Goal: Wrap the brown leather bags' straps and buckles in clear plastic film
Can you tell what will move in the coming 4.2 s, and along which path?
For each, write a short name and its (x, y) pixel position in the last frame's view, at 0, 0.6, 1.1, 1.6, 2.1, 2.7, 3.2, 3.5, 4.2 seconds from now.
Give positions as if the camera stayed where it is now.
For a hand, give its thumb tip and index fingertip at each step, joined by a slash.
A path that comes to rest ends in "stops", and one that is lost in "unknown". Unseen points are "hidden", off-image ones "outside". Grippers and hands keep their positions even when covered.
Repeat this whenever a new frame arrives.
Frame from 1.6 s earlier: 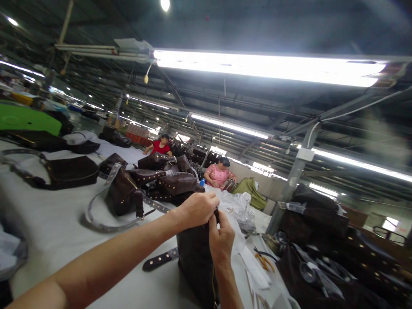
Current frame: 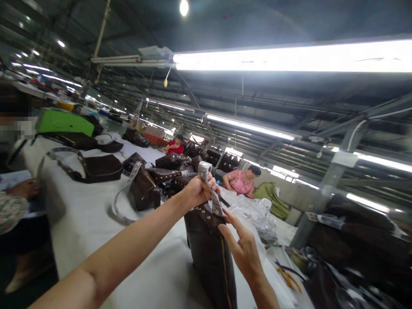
brown leather bag with studded strap: (209, 256) (217, 262) (213, 262) (207, 265) (211, 265) (215, 269) (212, 262) (214, 256) (217, 266)
left hand: (212, 186)/(204, 181) (226, 165)/(221, 162) (233, 174)/(229, 166) (226, 208)/(228, 206) (222, 201)/(227, 199) (224, 205)/(228, 199) (222, 203)/(226, 195) (222, 203)/(224, 194) (226, 208)/(231, 213)
right hand: (223, 225)/(221, 211) (225, 203)/(222, 203) (229, 190)/(222, 191) (229, 191)/(226, 196) (228, 200)/(225, 198) (232, 203)/(231, 208) (229, 204)/(226, 201) (228, 201)/(228, 205) (233, 208)/(232, 209)

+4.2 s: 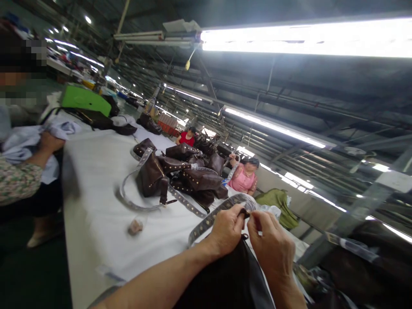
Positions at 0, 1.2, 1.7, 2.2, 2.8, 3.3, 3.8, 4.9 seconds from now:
brown leather bag with studded strap: (225, 282) (249, 290) (234, 300) (231, 301) (224, 293) (220, 291) (215, 299) (215, 297)
left hand: (242, 215)/(247, 222) (255, 228)/(262, 219) (253, 216)/(248, 227) (251, 231)/(255, 220) unknown
right hand: (252, 218)/(249, 218) (264, 229)/(261, 239) (263, 234)/(256, 232) (258, 213)/(245, 211) (239, 220)/(230, 213) (242, 225)/(229, 230) (244, 245)/(237, 233) (242, 243)/(237, 229)

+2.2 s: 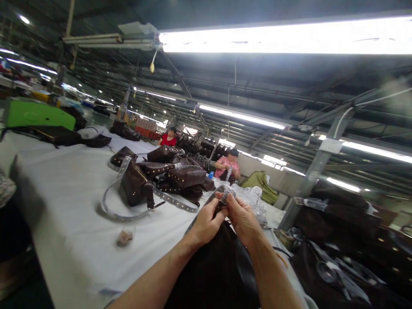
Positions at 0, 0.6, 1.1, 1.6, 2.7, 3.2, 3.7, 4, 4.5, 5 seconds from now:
brown leather bag with studded strap: (216, 271) (208, 266) (205, 266) (202, 273) (203, 273) (215, 277) (205, 304) (222, 303) (219, 266) (233, 304)
right hand: (229, 194)/(220, 195) (214, 203)/(208, 200) (218, 208)/(210, 215) (223, 224)/(217, 216) (222, 223)/(218, 212) (226, 217)/(232, 200) (257, 231)/(250, 227) (251, 227)/(252, 225) (266, 218)/(270, 211) (287, 301)/(304, 274)

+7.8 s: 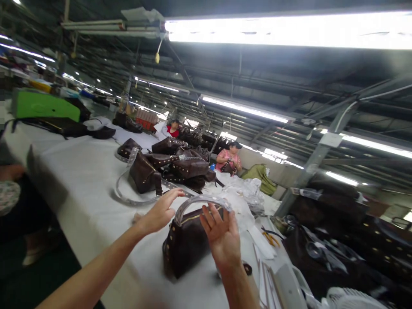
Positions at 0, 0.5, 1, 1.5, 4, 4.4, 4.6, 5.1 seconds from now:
brown leather bag with studded strap: (190, 240) (200, 239) (202, 237) (198, 227) (189, 214) (187, 215) stops
left hand: (177, 211)/(188, 200) (206, 196)/(208, 195) (199, 188)/(205, 186) (192, 181)/(195, 179) (243, 297)/(250, 288) (252, 271)/(250, 282) (244, 261)/(239, 276) (250, 278)/(245, 296)
right hand: (233, 209)/(221, 208) (239, 248)/(240, 241) (238, 237)/(236, 247) outside outside outside outside/(269, 303) (273, 259)/(263, 239)

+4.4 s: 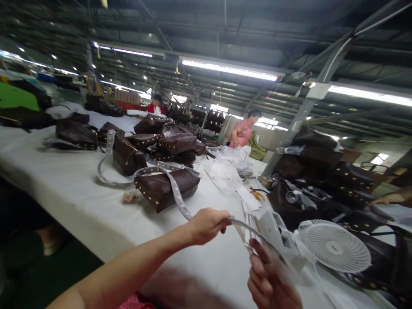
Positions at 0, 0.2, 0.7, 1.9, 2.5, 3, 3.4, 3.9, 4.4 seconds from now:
brown leather bag with studded strap: (167, 187) (166, 187) (163, 187) (161, 186) stops
left hand: (230, 222)/(229, 231) (223, 216)/(219, 228) (224, 229)/(222, 242) (213, 224)/(214, 215) (209, 196)/(208, 200) (211, 192)/(210, 193) (214, 185)/(212, 185) (206, 192)/(207, 184) (205, 190)/(205, 189)
right hand: (270, 255)/(248, 247) (254, 250)/(245, 243) (248, 210)/(239, 195) unknown

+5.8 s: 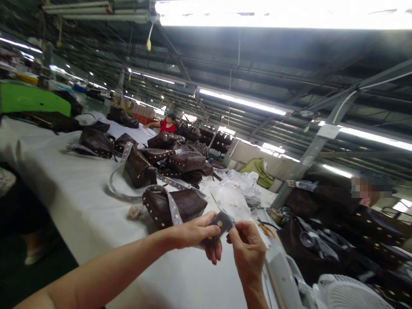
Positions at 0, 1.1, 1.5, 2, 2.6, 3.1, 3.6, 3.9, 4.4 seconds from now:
brown leather bag with studded strap: (175, 208) (177, 208) (176, 208) (175, 206) (176, 209) (175, 215) (174, 215) (186, 217) (177, 228)
left hand: (227, 228)/(220, 229) (233, 235)/(228, 232) (225, 233)/(217, 234) (224, 233)/(221, 231) (224, 237)/(222, 231) (222, 232)/(225, 228) (229, 230)/(223, 234) (225, 222)/(222, 225) (221, 221)/(216, 222)
right hand: (228, 226)/(233, 231) (232, 234)/(233, 217) (226, 232)/(221, 215) (223, 225)/(222, 217) (222, 223)/(225, 217) (226, 215)/(212, 216) (224, 225)/(216, 212) (227, 221)/(225, 213) (221, 217)/(216, 205)

